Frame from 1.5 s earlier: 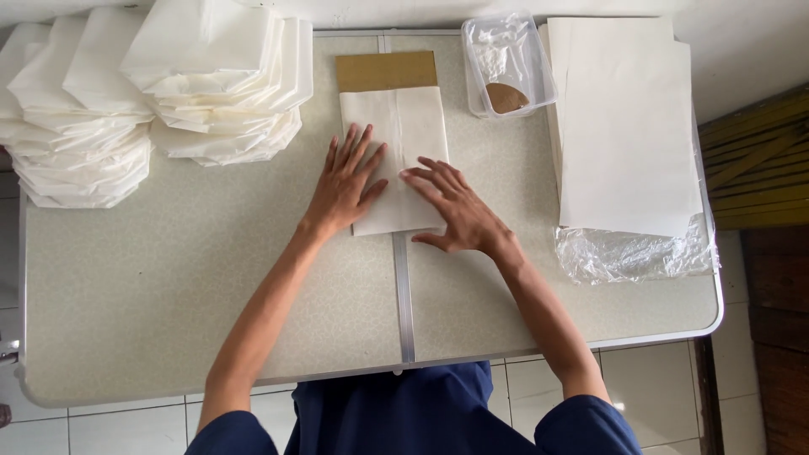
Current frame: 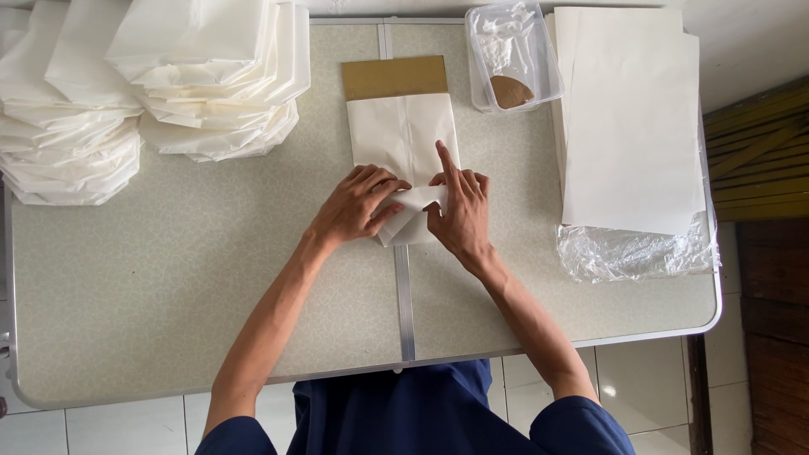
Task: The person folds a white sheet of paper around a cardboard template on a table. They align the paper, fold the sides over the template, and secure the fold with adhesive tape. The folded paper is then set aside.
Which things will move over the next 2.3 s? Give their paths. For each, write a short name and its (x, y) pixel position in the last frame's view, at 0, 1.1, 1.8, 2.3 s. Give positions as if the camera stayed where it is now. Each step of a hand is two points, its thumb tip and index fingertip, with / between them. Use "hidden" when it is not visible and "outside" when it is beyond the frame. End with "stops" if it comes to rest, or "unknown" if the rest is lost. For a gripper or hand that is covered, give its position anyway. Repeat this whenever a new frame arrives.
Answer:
left hand: (404, 207)/(407, 189) (388, 185)/(400, 181) (396, 189)/(397, 171) (390, 179)/(393, 159)
right hand: (440, 207)/(441, 145) (420, 192)/(411, 140) (405, 193)/(420, 105) (418, 196)/(415, 147)

